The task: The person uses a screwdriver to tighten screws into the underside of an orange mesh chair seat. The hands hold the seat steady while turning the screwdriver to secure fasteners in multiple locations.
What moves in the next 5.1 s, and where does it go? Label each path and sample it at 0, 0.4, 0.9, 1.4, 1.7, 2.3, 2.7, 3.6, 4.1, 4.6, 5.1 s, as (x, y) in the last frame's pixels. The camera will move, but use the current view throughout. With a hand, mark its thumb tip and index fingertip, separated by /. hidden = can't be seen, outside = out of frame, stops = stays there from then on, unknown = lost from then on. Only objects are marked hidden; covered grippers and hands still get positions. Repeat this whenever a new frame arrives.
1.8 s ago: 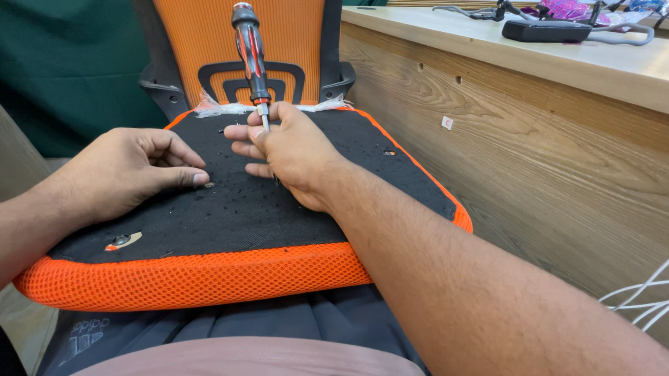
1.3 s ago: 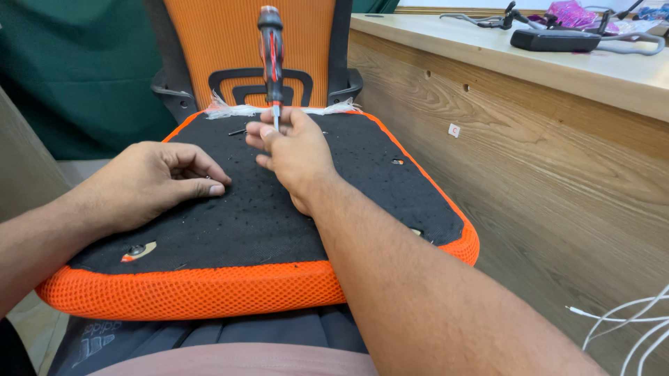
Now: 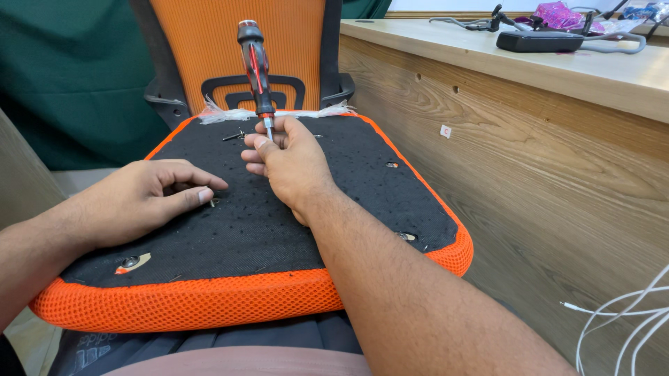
red and black screwdriver: (263, 100) (261, 101) (260, 101) (244, 110) (241, 111) (267, 110) (269, 109) (267, 108) (267, 96) (205, 64) (217, 90)
small metal screw: (210, 201) (210, 197) (209, 192) (233, 191) (235, 197) (220, 195) (212, 193) (216, 190) (218, 188) (216, 195) (215, 195)
left hand: (212, 196)/(219, 190) (211, 201)/(217, 194) (211, 196)/(218, 180) (217, 200)/(235, 189) (232, 200)/(228, 190) (242, 201)/(252, 187) (209, 200)/(223, 185) (225, 193)/(212, 187) (224, 197)/(209, 194) (216, 187)/(202, 193) (218, 187)/(213, 179)
right hand: (260, 137)/(259, 129) (260, 138)/(257, 130) (259, 138)/(256, 129) (250, 150)/(247, 144) (243, 150)/(240, 145) (263, 144)/(261, 143) (267, 145)/(263, 143) (265, 145)/(263, 142) (262, 126)/(256, 125) (195, 102)/(194, 106) (203, 127)/(205, 132)

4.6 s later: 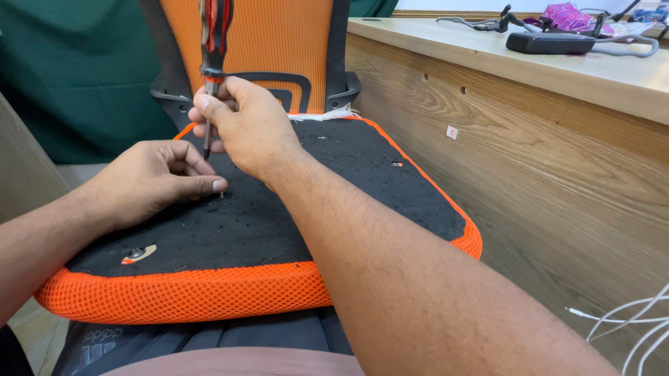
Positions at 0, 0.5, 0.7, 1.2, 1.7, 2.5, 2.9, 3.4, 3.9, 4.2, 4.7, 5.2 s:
red and black screwdriver: (213, 61) (224, 87) (219, 85) (189, 83) (208, 84) (211, 85) (205, 87) (205, 88) (201, 88) (208, 88) (230, 91) (226, 92)
left hand: (222, 185)/(207, 190) (223, 184)/(218, 176) (223, 184)/(217, 178) (222, 181)/(227, 150) (219, 182)/(210, 164) (213, 181)/(213, 164) (221, 180)/(215, 167) (228, 200)/(216, 174) (232, 200)/(224, 197) (240, 202)/(246, 190) (234, 201)/(226, 195) (234, 201)/(230, 185)
right hand: (202, 98)/(201, 103) (210, 124)/(212, 128) (202, 127)/(212, 131) (195, 129)/(185, 128) (202, 138)/(204, 139) (208, 131)/(202, 133) (194, 140)/(211, 142) (203, 136)/(201, 132) (198, 139)/(197, 135) (203, 136)/(195, 128) (213, 131)/(206, 126) (211, 130)/(202, 126)

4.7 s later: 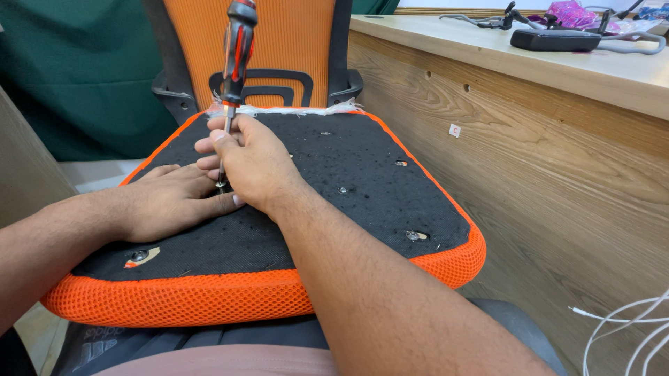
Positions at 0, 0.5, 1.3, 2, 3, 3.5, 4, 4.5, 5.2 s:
red and black screwdriver: (232, 90) (228, 91) (219, 91) (202, 92) (204, 96) (219, 94) (216, 93) (221, 95) (203, 95)
left hand: (236, 201)/(228, 194) (236, 201)/(232, 185) (239, 201)/(236, 181) (234, 204)/(227, 189) (233, 202)/(229, 188) (234, 203)/(231, 183) (236, 203)/(231, 183) (237, 203)/(237, 175) (242, 205)/(240, 182)
right hand: (214, 130)/(207, 125) (213, 129)/(204, 125) (209, 138)/(210, 137) (205, 142)/(211, 141) (197, 149)/(215, 152) (204, 147)/(221, 156) (207, 148)/(219, 152) (207, 148)/(212, 154) (201, 148)/(210, 151)

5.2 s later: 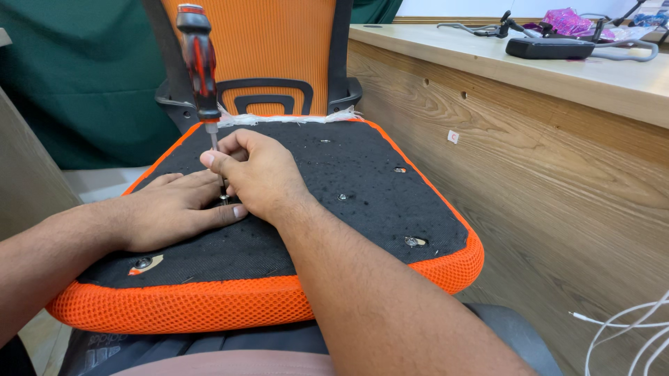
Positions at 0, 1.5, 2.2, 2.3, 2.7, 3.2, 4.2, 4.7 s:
red and black screwdriver: (207, 104) (230, 106) (215, 107) (219, 107) (226, 108) (230, 107) (224, 109) (210, 110)
right hand: (205, 156)/(214, 159) (216, 152)/(214, 152) (210, 158)/(221, 164) (212, 159)/(217, 161) (215, 156)/(219, 165) (216, 150)/(215, 149) (216, 148)/(208, 150) (206, 159)/(218, 161)

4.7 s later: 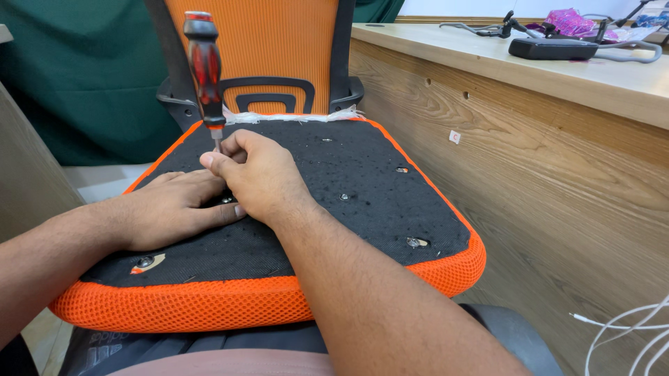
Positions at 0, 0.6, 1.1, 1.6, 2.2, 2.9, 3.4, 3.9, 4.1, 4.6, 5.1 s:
red and black screwdriver: (212, 110) (225, 112) (218, 114) (226, 125) (226, 117) (195, 121) (218, 119) (219, 113) (236, 114) (219, 111) (242, 115)
left hand: (243, 211)/(240, 189) (245, 210)/(241, 192) (245, 212)/(242, 192) (244, 218)/(240, 198) (230, 207)/(223, 206) (232, 205)/(222, 200) (236, 201)/(226, 197) (234, 203)/(226, 199) (233, 205)/(228, 195) (241, 219)/(230, 178) (239, 220)/(230, 180)
right hand: (208, 159)/(220, 160) (210, 153)/(215, 152) (211, 155)/(208, 158) (214, 163)/(208, 161) (213, 160)/(221, 170) (212, 162)/(216, 161) (211, 145)/(214, 147) (208, 123)/(218, 123) (214, 124)/(237, 118) (205, 122)/(229, 108) (219, 123)/(241, 114)

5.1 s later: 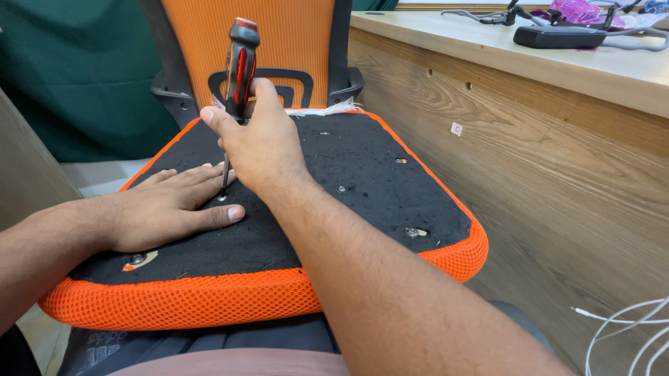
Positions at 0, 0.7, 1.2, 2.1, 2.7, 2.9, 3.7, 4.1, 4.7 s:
red and black screwdriver: (234, 109) (222, 107) (234, 108) (222, 105) (216, 104) (215, 105) (219, 105) (213, 105) (201, 104)
left hand: (233, 214)/(224, 174) (235, 213)/(235, 185) (232, 212)/(223, 178) (231, 209)/(221, 192) (235, 211)/(231, 175) (235, 211)/(232, 176) (233, 211)/(228, 175) (235, 212)/(226, 182) (239, 211)/(227, 194)
right hand: (211, 117)/(234, 108) (191, 116)/(226, 107) (208, 110)/(231, 107) (205, 102)/(208, 98) (192, 101)/(205, 94) (202, 112)/(200, 94) (205, 110)/(207, 101) (189, 119)/(206, 97) (190, 118)/(198, 99)

